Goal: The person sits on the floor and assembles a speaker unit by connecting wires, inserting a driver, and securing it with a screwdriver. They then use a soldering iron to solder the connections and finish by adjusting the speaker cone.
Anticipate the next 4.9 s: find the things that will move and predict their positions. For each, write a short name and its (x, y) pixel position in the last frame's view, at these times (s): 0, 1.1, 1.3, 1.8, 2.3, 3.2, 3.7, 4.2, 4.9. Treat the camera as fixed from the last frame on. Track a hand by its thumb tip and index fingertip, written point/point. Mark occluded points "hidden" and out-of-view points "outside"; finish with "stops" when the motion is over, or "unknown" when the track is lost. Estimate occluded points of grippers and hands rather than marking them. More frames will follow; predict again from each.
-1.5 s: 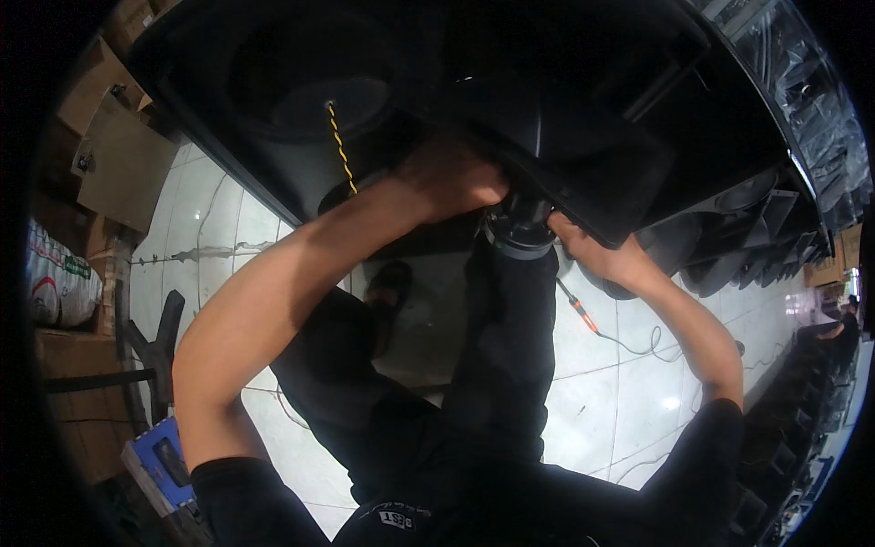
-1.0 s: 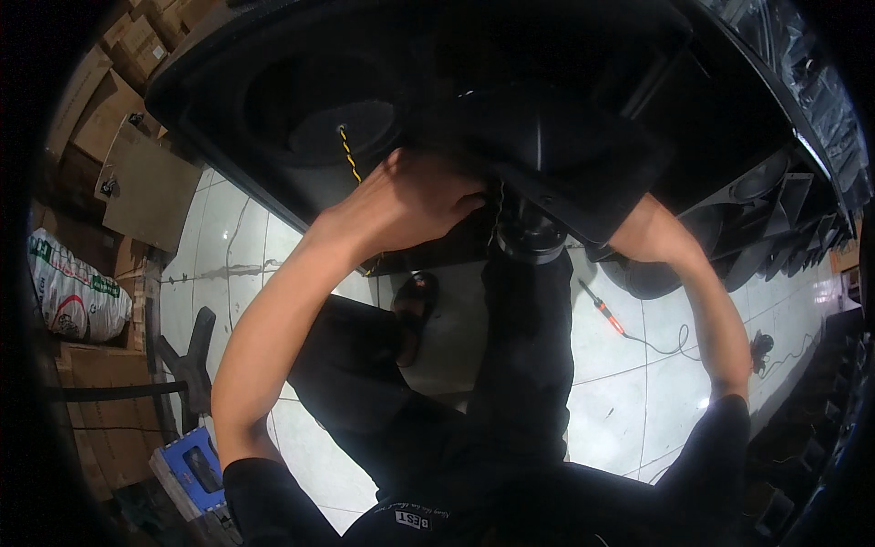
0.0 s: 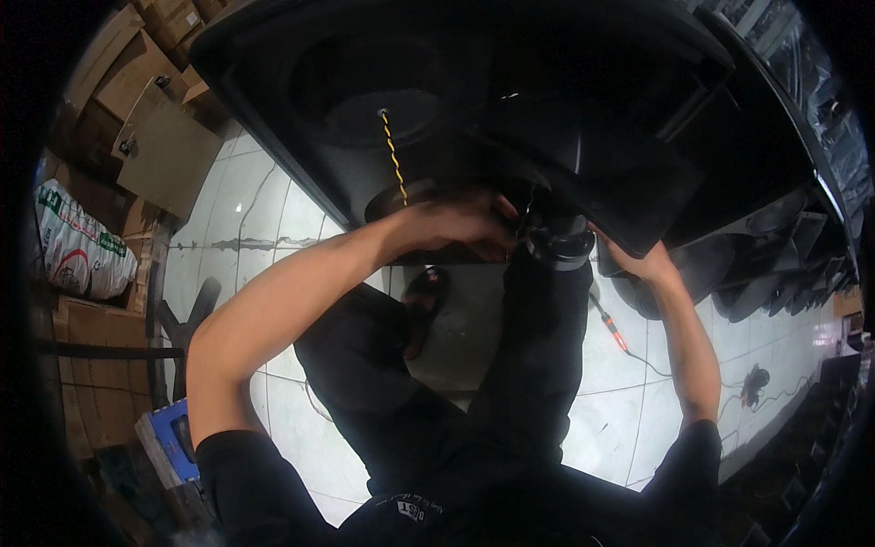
black horn tweeter with driver: (585, 175) (575, 183) (572, 177) (568, 178) (563, 176) (562, 177) (564, 176) (561, 176) (557, 177)
left hand: (515, 241)/(518, 233) (527, 239)/(516, 237) (524, 238)/(518, 237) (516, 223)/(514, 230) (505, 235)/(513, 226) (526, 234)/(524, 236) (513, 239)/(515, 240) (511, 232)/(522, 232) (503, 219)/(517, 222)
right hand: (594, 229)/(598, 213) (553, 199)/(549, 189) (551, 200)/(546, 187) (548, 196)/(539, 187) (543, 192)/(542, 198) (543, 189)/(535, 190) (553, 187)/(541, 190) (549, 188)/(538, 189) (527, 179)/(523, 178)

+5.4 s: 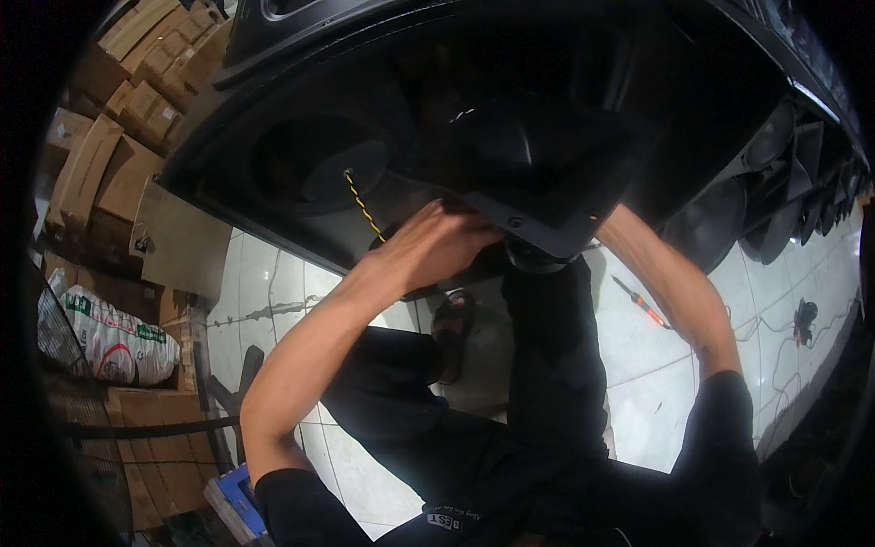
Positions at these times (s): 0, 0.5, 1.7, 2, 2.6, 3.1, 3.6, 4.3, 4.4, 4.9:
black horn tweeter with driver: (537, 178) (537, 177) (534, 181) (532, 181) (530, 180) (530, 177) (523, 179) (521, 180) (520, 182) (511, 180)
left hand: (471, 235)/(496, 230) (475, 242)/(482, 244) (498, 237)/(504, 230) (492, 246)/(505, 234) (498, 235)/(506, 220) (494, 244)/(508, 224) (499, 239)/(504, 236) (505, 244)/(506, 230) (505, 244)/(505, 228) (497, 248)/(496, 232)
right hand: (501, 186)/(498, 186) (505, 183)/(500, 184) (508, 181)/(501, 185) (509, 182)/(502, 185) (510, 183)/(501, 188) (511, 182)/(503, 188) (513, 182)/(504, 189) (511, 191)/(500, 188) (514, 197)/(501, 193) (510, 203)/(494, 192)

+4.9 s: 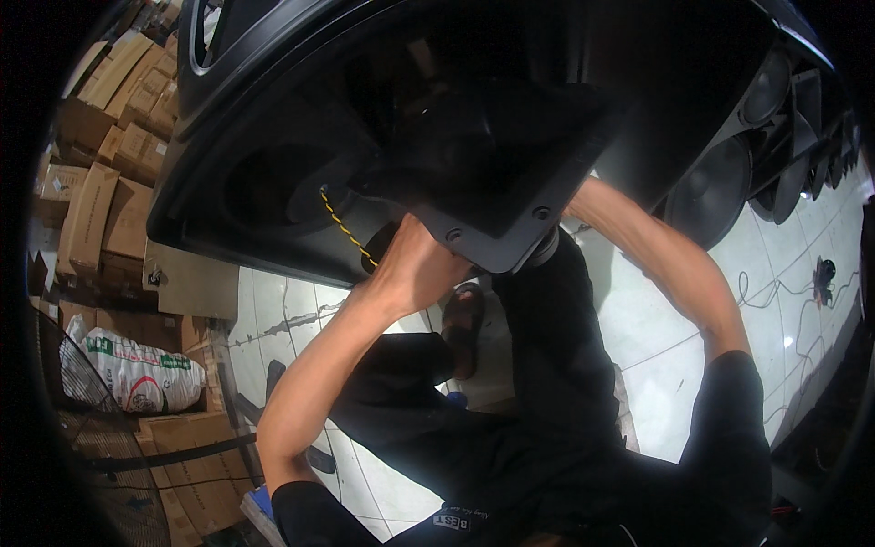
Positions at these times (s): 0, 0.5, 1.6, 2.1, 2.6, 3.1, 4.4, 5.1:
black horn tweeter with driver: (494, 171) (497, 170) (513, 169) (526, 168) (541, 168) (548, 165) (563, 150) (560, 147)
left hand: (480, 246)/(478, 229) (452, 243)/(456, 236) (467, 238)/(478, 217) (478, 236)/(486, 228) (485, 235)/(490, 225) (487, 236)/(492, 230) (506, 229)/(506, 222) (476, 220)/(477, 225)
right hand: (495, 194)/(478, 185) (500, 193)/(481, 183) (501, 183)/(490, 181) (512, 179)/(500, 178) (528, 183)/(516, 182) (537, 184)/(526, 183) (520, 189)/(510, 191) (520, 189)/(510, 191)

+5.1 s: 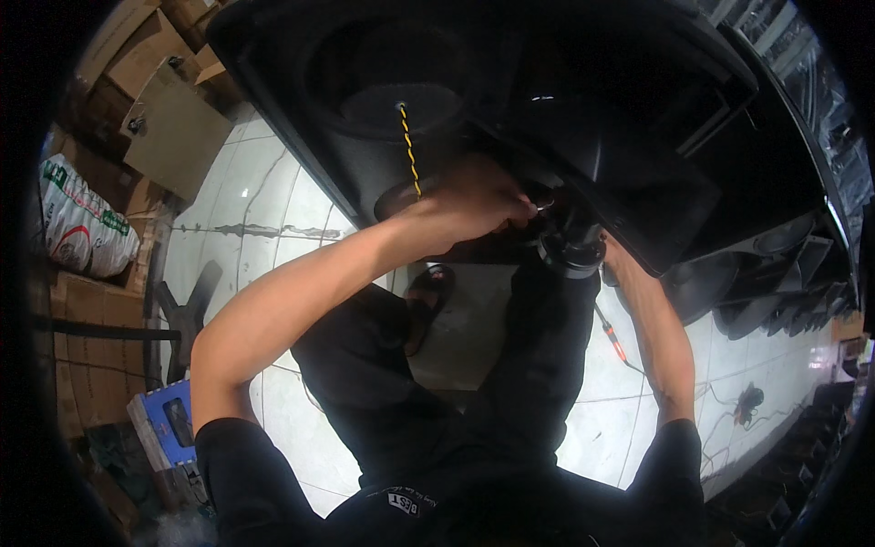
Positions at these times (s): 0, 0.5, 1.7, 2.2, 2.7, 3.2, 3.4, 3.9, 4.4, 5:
black horn tweeter with driver: (604, 187) (592, 187) (571, 193) (577, 195) (573, 190) (580, 190) (577, 189) (576, 190) (574, 188) (563, 187)
left hand: (531, 212)/(523, 216) (490, 179)/(489, 195) (496, 206)/(489, 232) (522, 225)/(520, 234) (495, 217)/(494, 220) (532, 223)/(528, 232) (528, 228)/(520, 240) (525, 233)/(518, 242) (517, 223)/(517, 229) (530, 220)/(524, 224)

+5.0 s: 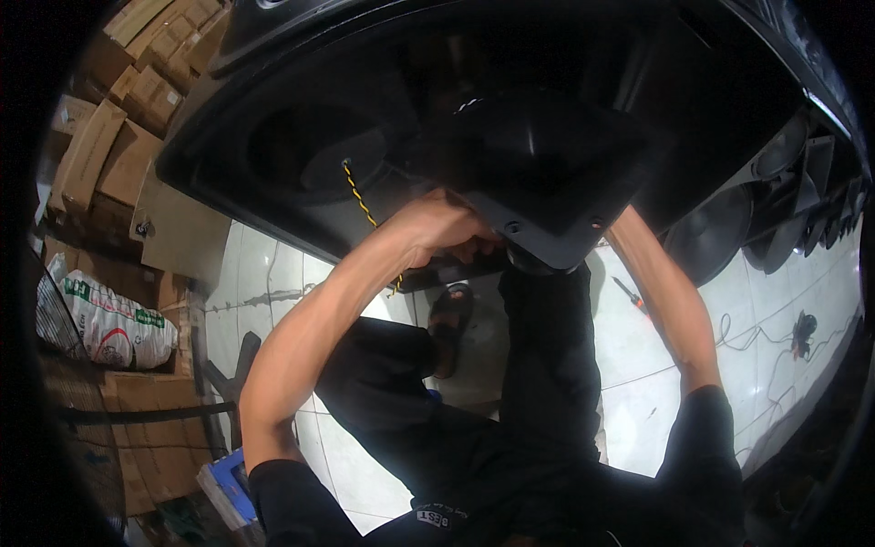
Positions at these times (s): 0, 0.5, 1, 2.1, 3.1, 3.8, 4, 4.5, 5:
black horn tweeter with driver: (539, 179) (528, 179) (520, 178) (501, 180) (511, 182) (529, 184) (551, 182) (582, 152) (597, 142)
left hand: (497, 229)/(495, 233) (497, 211)/(488, 229) (485, 226)/(487, 214) (464, 260)/(487, 248) (467, 247)/(487, 236) (480, 242)/(499, 228) (492, 241)/(506, 233) (494, 230)/(511, 221) (520, 234)/(520, 222)
right hand: (528, 196)/(523, 188) (518, 204)/(511, 192) (516, 203)/(512, 194) (528, 206)/(511, 198) (523, 201)/(516, 193) (523, 206)/(521, 192) (536, 201)/(533, 189) (557, 191)/(553, 181) (560, 187)/(555, 178)

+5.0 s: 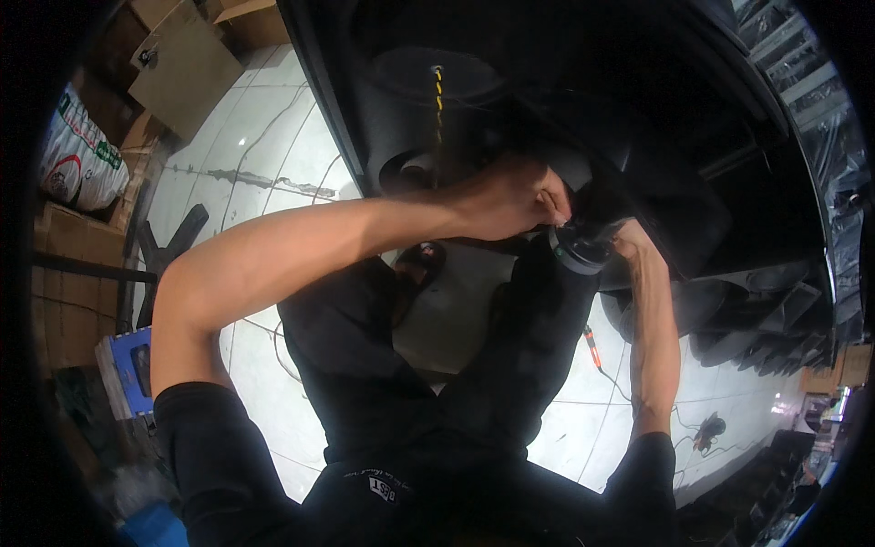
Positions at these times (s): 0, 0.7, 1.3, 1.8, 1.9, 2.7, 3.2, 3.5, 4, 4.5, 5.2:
black horn tweeter with driver: (622, 181) (625, 183) (626, 185) (625, 182) (625, 178) (622, 175) (617, 190) (622, 204) stops
left hand: (562, 223)/(563, 212) (558, 219)/(565, 219) (556, 221)/(567, 224) (546, 228)/(551, 224) (546, 226)/(555, 222) (548, 212)/(570, 213) (463, 200)/(487, 181) (244, 205)/(250, 198) (348, 346)/(348, 342) (323, 360)/(325, 358) (381, 331)/(363, 336)
right hand: (588, 201)/(586, 191) (592, 195)/(589, 185) (593, 193)/(589, 183) (591, 194)/(586, 184) (593, 194)/(587, 184) (588, 191)/(581, 184) (637, 242)/(623, 243) (620, 327)/(611, 333) (601, 343)/(591, 343) (613, 356)/(606, 353) (614, 372)/(609, 370)

